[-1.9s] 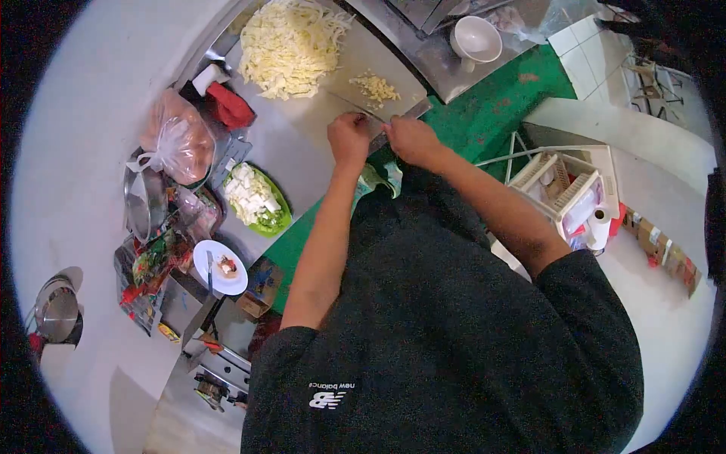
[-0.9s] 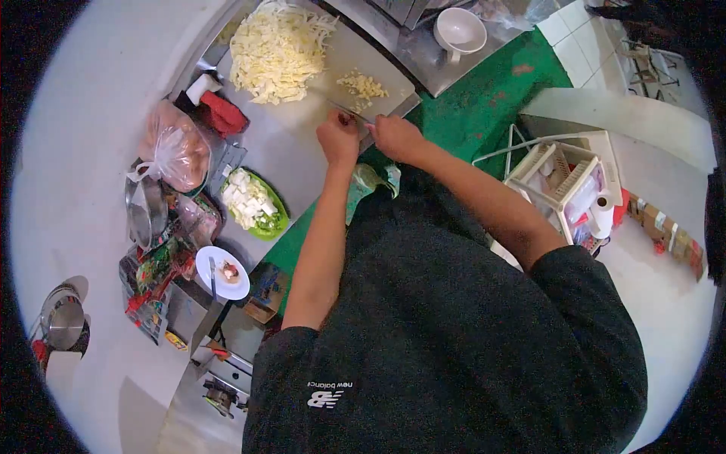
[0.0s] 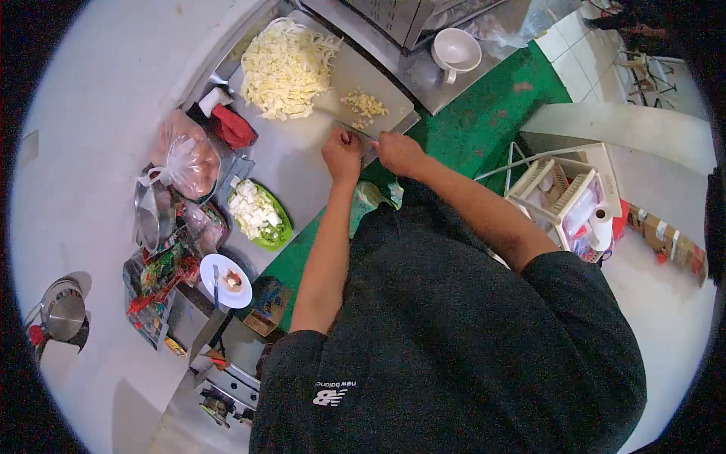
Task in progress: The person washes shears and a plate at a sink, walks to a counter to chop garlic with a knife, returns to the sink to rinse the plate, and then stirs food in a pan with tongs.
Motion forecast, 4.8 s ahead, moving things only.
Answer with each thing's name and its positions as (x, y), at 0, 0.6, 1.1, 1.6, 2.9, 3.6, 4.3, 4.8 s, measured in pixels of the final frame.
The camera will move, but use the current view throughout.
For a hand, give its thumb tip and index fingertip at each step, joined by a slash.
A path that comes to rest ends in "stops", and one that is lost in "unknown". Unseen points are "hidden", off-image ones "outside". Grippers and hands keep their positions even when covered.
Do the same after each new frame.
kitchen knife: (360, 133) (354, 124) (403, 127) (365, 106) (305, 160) hidden hidden hidden
left hand: (353, 132)/(347, 137) (365, 154)/(365, 123) (338, 130)/(329, 104) (346, 160)/(335, 162) (280, 198)/(286, 182) (381, 374)/(381, 375) (464, 365)/(466, 360) (458, 370)/(461, 366)
right hand: (371, 140)/(386, 144) (384, 134)/(396, 126) (414, 118)/(424, 113) (398, 103)/(407, 103) (301, 170)/(291, 140) (306, 335)/(304, 329) (381, 402)/(378, 400) (379, 417)/(377, 415)

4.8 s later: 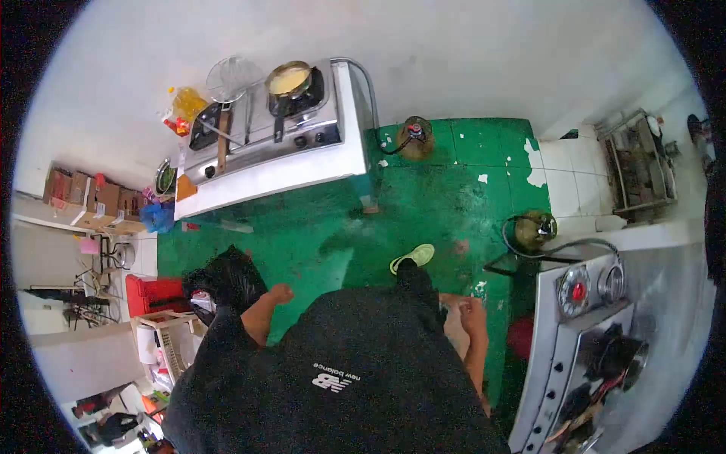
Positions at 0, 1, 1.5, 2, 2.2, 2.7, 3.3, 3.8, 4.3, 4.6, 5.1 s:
left hand: (290, 292)/(287, 292) (489, 112)/(485, 114) (585, 113)/(582, 112) (654, 141)/(652, 143) (666, 158)/(665, 161) (665, 167)/(666, 171) (664, 165)/(666, 169) (663, 166)/(664, 167) (668, 168)/(669, 171) (665, 163)/(666, 165) (669, 152)/(669, 148)
right hand: (460, 301)/(466, 297) (598, 156)/(597, 160) (642, 162)/(641, 165) (676, 163)/(676, 164) (681, 169)/(681, 171) (673, 165)/(673, 165) (670, 174)/(668, 172) (674, 167)/(672, 169) stops

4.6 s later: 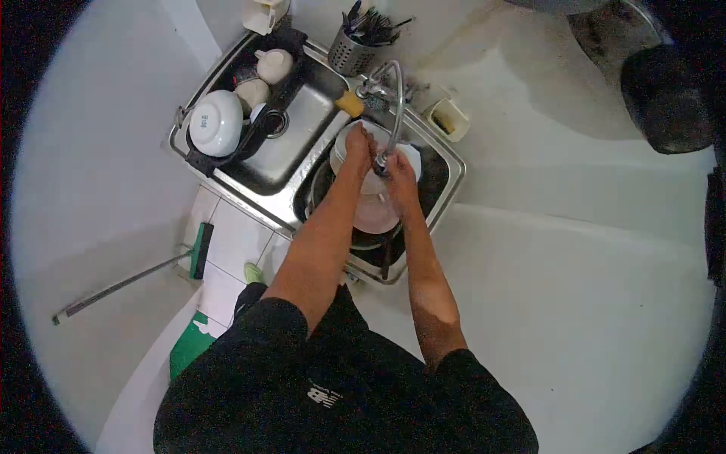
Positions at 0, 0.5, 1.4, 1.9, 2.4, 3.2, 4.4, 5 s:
left hand: (362, 121)/(369, 124) (317, 155)/(309, 135) (259, 406)/(245, 407) (221, 435)/(213, 441) (242, 448)/(246, 448) outside outside outside
right hand: (387, 153)/(386, 144) (401, 109)/(405, 99) (290, 251)/(292, 234) (173, 420)/(164, 417) outside outside outside outside

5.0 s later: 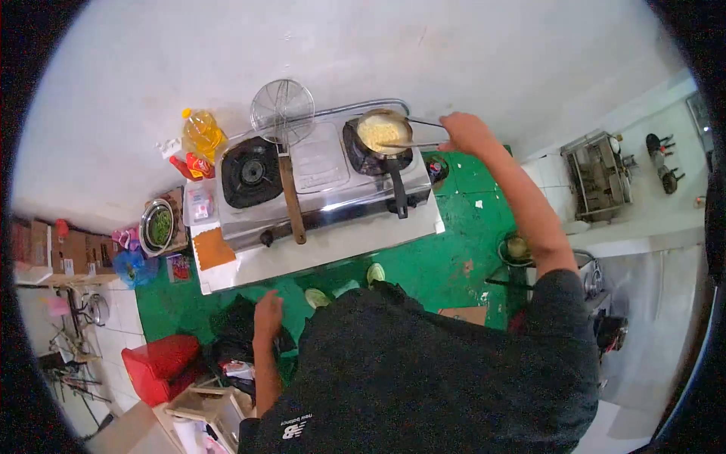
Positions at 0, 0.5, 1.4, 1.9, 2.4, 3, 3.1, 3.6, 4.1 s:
metal tongs: (417, 133) (410, 123) (403, 132) (413, 124) (403, 139) (410, 132) (407, 134) (410, 126) (402, 139)
left hand: (280, 298)/(276, 290) (328, 314)/(322, 307) (307, 303)/(301, 295) (292, 299)/(287, 292) (297, 302)/(292, 294) (320, 299)/(314, 292) (323, 299)/(317, 291) (342, 273)/(336, 265) (299, 278)/(296, 268)
right hand: (442, 145)/(446, 122) (432, 122)/(433, 111) (427, 135)/(430, 123) (437, 132)/(443, 121) (426, 141)/(433, 133) (435, 137)/(442, 127) (429, 141)/(436, 130) (438, 133)/(442, 125) (420, 147)/(429, 137)

